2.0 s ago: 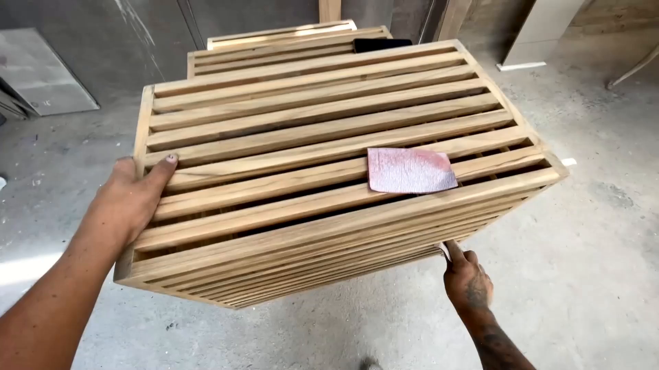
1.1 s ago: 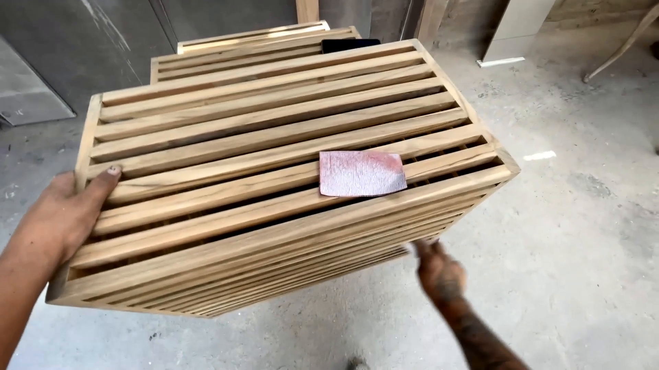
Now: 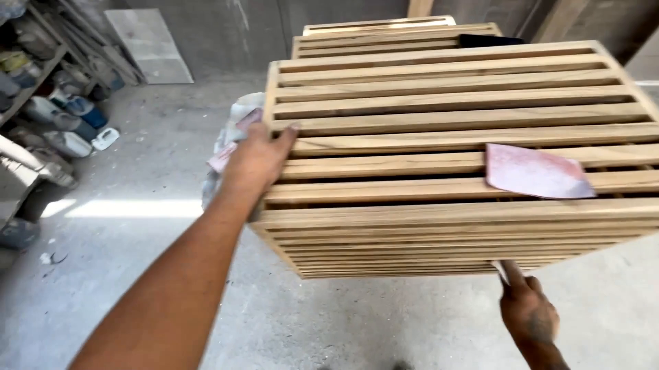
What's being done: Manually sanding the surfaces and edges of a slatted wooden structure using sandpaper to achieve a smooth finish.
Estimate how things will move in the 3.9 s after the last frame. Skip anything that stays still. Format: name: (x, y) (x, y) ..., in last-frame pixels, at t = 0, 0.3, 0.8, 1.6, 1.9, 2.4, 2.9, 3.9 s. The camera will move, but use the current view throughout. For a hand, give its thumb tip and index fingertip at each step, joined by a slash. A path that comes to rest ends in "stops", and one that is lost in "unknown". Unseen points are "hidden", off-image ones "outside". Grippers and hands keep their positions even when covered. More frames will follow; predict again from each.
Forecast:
small folded piece of sandpaper: (500, 270) (316, 272) (308, 274) (305, 273) (383, 274) (390, 272) (392, 271) (460, 269)
right hand: (512, 289)/(506, 260) (331, 285)/(315, 264) (312, 285)/(311, 261) (315, 286)/(309, 266) (386, 284)/(377, 264) (385, 278)/(386, 270) (392, 279)/(390, 262) (463, 280)/(457, 266)

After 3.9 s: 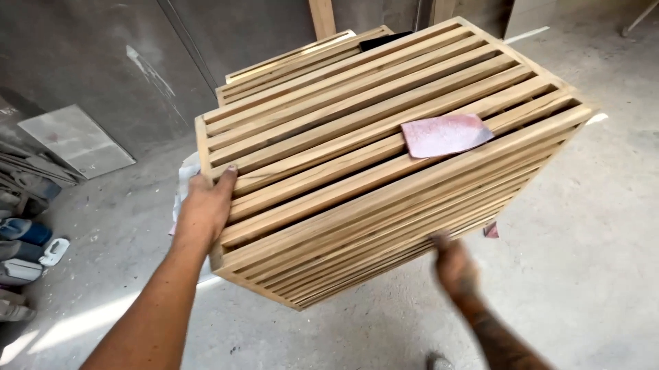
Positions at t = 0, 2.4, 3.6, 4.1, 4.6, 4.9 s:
small folded piece of sandpaper: (438, 239) (428, 249) (307, 308) (324, 300) (356, 281) (317, 302)
left hand: (243, 164)/(218, 181) (229, 163)/(210, 200) (233, 165)/(227, 194) (232, 168)/(234, 196) (233, 168)/(232, 198) (233, 167)/(236, 202)
right hand: (444, 249)/(435, 238) (453, 253)/(436, 237) (318, 312)/(309, 294) (340, 307)/(322, 290) (371, 296)/(355, 279) (338, 313)/(319, 296)

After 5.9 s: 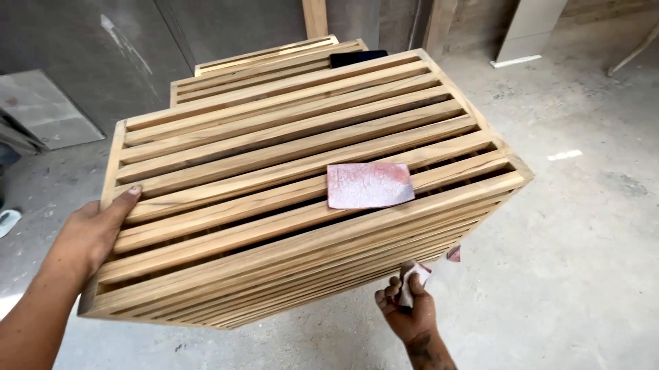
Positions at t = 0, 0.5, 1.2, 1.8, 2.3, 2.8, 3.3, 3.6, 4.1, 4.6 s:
small folded piece of sandpaper: (414, 281) (437, 266) (416, 275) (277, 320) (316, 317) (351, 291) (358, 292) (360, 290) (323, 300) (331, 298)
left hand: (138, 185)/(127, 216) (138, 184)/(126, 217) (135, 186)/(123, 217) (138, 189)/(136, 204) (144, 187)/(144, 223) (143, 187)/(145, 220) (143, 187)/(145, 216) (147, 187)/(148, 219) (145, 186)/(146, 213) (149, 189)/(146, 226)
right hand: (413, 273)/(403, 268) (436, 258)/(434, 262) (408, 277)/(414, 276) (263, 322)/(277, 326) (303, 322)/(305, 314) (350, 284)/(351, 292) (357, 285)/(361, 284) (368, 282)/(371, 282) (326, 290)/(323, 280) (334, 296)/(333, 286)

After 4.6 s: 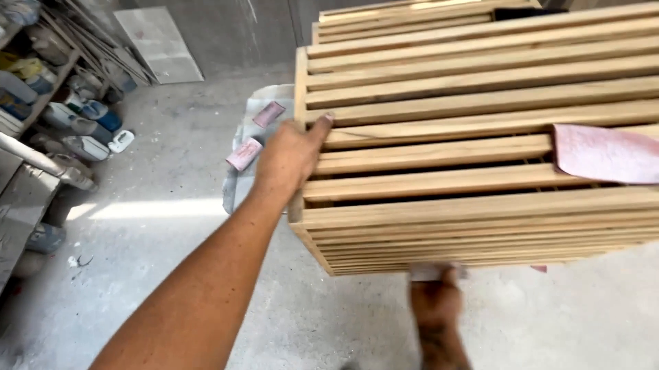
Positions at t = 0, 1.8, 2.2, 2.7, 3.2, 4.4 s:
small folded piece of sandpaper: (435, 272) (558, 270) (362, 286) (491, 289) (520, 271) (370, 289)
left hand: (332, 118)/(316, 155) (313, 108)/(282, 137) (316, 91)/(280, 116) (322, 86)/(297, 124) (319, 85)/(281, 114) (316, 91)/(290, 120)
right hand: (439, 271)/(438, 261) (558, 269)/(551, 253) (389, 267)/(375, 275) (518, 289)/(512, 281) (541, 270)/(539, 268) (401, 276)/(387, 269)

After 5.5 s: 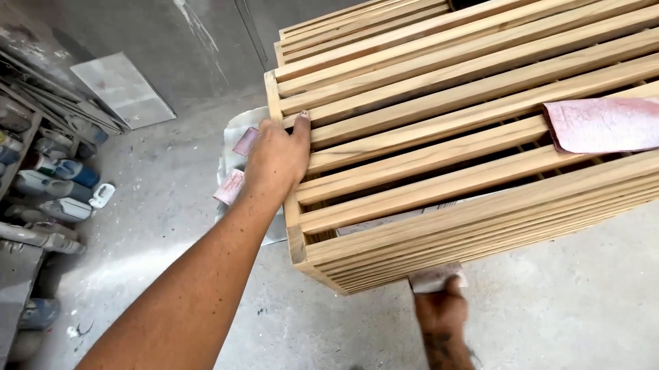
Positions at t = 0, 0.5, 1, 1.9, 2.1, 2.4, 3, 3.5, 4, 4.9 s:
small folded piece of sandpaper: (436, 279) (433, 277) (510, 258) (555, 246) (470, 268) (499, 289) (514, 267) (537, 261) (551, 251) (583, 246)
left hand: (301, 109)/(282, 134) (303, 109)/(284, 136) (304, 107)/(288, 148) (291, 107)/(255, 144) (291, 108)/(257, 144) (294, 109)/(257, 143) (294, 109)/(261, 143) (292, 109)/(257, 147) (290, 109)/(255, 145) (276, 115)/(243, 143)
right hand: (446, 279)/(443, 268) (448, 272)/(438, 263) (524, 254)/(514, 244) (568, 240)/(564, 231) (499, 258)/(488, 254) (499, 280)/(491, 272) (515, 247)/(514, 261) (529, 244)/(533, 248) (538, 238)/(537, 251) (571, 230)/(563, 242)

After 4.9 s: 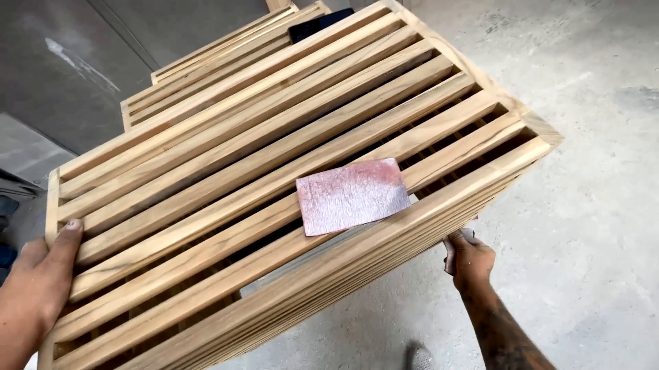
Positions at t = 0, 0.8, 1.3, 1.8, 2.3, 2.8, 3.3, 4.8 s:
small folded piece of sandpaper: (455, 250) (457, 247) (403, 283) (286, 352) (306, 339) (327, 325) (336, 318) (394, 286)
right hand: (443, 237)/(440, 249) (435, 241)/(434, 247) (392, 272)/(395, 291) (280, 333)/(288, 354) (294, 325)/(298, 343) (314, 319)/(315, 329) (330, 311)/(329, 313) (385, 271)/(386, 280)

